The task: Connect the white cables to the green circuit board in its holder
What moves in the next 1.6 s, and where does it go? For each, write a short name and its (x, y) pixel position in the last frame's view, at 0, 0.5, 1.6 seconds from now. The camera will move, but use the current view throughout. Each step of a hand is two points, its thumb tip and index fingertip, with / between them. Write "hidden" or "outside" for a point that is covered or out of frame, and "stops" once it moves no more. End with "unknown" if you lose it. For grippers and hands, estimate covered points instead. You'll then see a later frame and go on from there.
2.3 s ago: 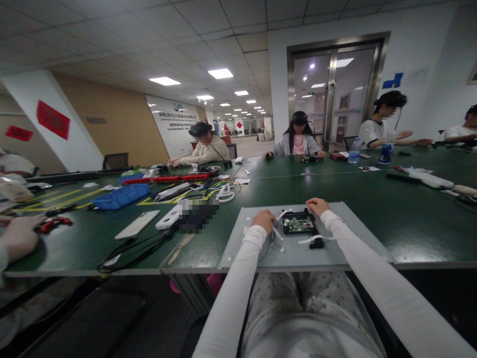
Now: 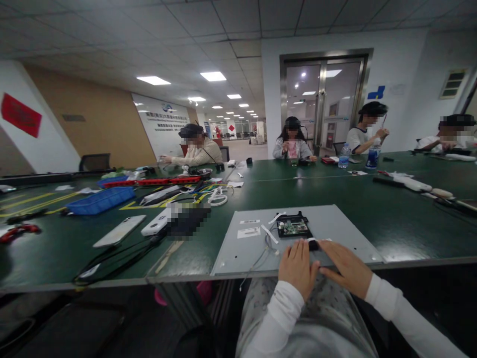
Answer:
left hand: (318, 264)/(310, 243) (305, 260)/(301, 240) (227, 267)/(229, 256)

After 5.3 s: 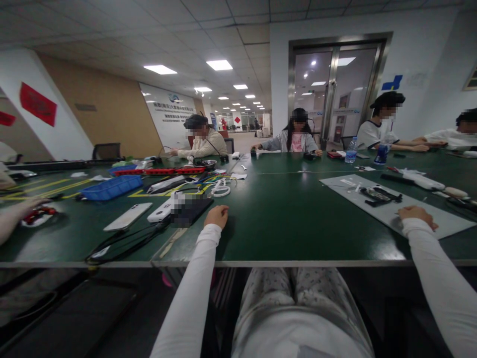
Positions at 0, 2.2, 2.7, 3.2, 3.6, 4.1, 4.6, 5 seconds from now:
green circuit board in black holder: (379, 196) hidden hidden hidden (317, 187) (303, 198) (304, 200) (301, 203)
white ribbon cable: hidden hidden hidden hidden (298, 197) (284, 210) (272, 207) (220, 211)

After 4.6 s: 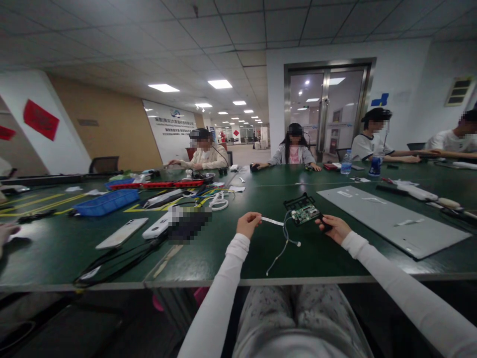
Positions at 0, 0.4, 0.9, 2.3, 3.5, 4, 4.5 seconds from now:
gray flat panel: (386, 218) (386, 218) (386, 218) (386, 218) (360, 218) (318, 231) (287, 238)
green circuit board in black holder: (303, 213) (301, 216) (297, 226) (300, 230) (285, 225) (279, 211) (291, 235)
white ribbon cable: (272, 221) (220, 226) (216, 231) stops
white ribbon cable: (408, 222) (408, 222) (408, 222) (408, 222) (383, 221) (336, 221) (320, 221)
white ribbon cable: (370, 199) (370, 199) (370, 199) (370, 199) (350, 198) (301, 204) (281, 215)
left hand: (262, 217)/(260, 216) (211, 230)/(208, 231) (210, 238)/(208, 240) (208, 242)/(206, 239) (281, 235)/(278, 208) (273, 226)/(271, 196) (284, 253)/(285, 218)
right hand: (322, 220)/(321, 217) (319, 223)/(317, 220) (313, 228)/(312, 220) (346, 223)/(351, 222) (330, 228)/(331, 220) (307, 267)/(299, 253) (316, 270)/(304, 266)

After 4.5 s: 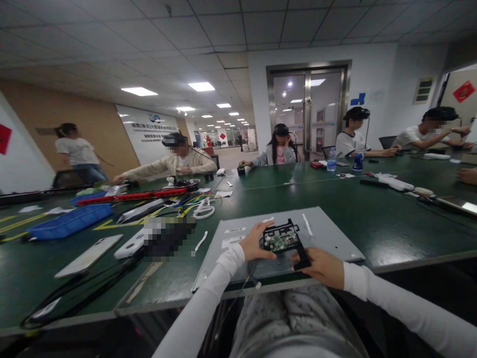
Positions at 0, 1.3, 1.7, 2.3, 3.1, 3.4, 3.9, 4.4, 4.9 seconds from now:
white ribbon cable: (307, 224) (306, 226) (306, 226) (306, 217) (307, 205) (301, 209) (301, 234) (304, 242) (303, 246)
left hand: (274, 260)/(273, 222) (238, 214)/(242, 214) (247, 224)/(247, 222) (247, 226)/(248, 223) (247, 227)/(248, 224) (247, 218)/(248, 214) (287, 246)/(286, 234) (290, 252)/(292, 246) (285, 253)/(288, 248)
right hand: (307, 275)/(294, 272) (307, 214)/(307, 211) (304, 218)/(305, 213) unknown

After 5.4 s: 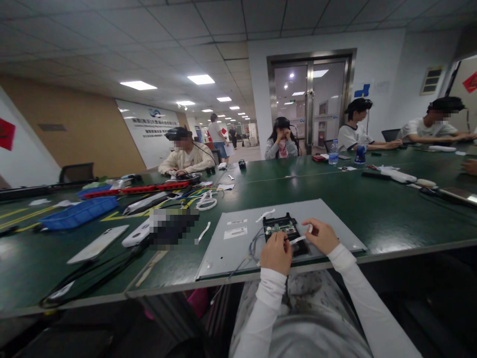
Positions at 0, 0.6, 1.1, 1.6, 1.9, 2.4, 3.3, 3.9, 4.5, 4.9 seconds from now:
left hand: (286, 243)/(288, 240) (286, 243)/(288, 240) (286, 245)/(288, 241) (285, 245)/(288, 242) (283, 245)/(288, 242) (287, 246)/(293, 248) (286, 248)/(289, 250) (277, 246)/(280, 247) (265, 210)/(268, 208) (272, 211)/(274, 208)
right hand: (307, 233)/(303, 227) (309, 234)/(303, 228) (308, 236)/(302, 230) (306, 238)/(301, 229) (309, 238)/(300, 228) (316, 238)/(301, 227) (317, 238)/(301, 228) (316, 238)/(302, 228) (312, 236)/(302, 229) (311, 236)/(302, 229)

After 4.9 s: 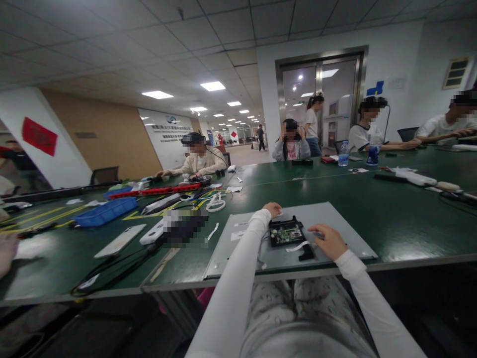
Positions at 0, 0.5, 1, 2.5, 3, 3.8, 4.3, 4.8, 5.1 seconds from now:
white ribbon cable: (274, 217) (274, 217) (275, 216) (260, 229) (263, 236) (262, 238) (260, 237) (260, 243) (259, 244)
left hand: (279, 213)/(281, 210) (279, 217)/(282, 214) (279, 218)/(282, 211) (258, 218)/(256, 215) (261, 222)/(259, 224) (256, 226)/(254, 227) (255, 228)/(254, 230) (254, 236)/(255, 238) (253, 237)/(253, 239)
right hand: (318, 240)/(308, 232) (318, 239)/(308, 232) (318, 239)/(308, 232) (312, 237)/(303, 225) (275, 247)/(267, 240) (272, 254)/(264, 237) (271, 246)/(266, 244) (268, 251)/(267, 253) (268, 253)/(267, 255)

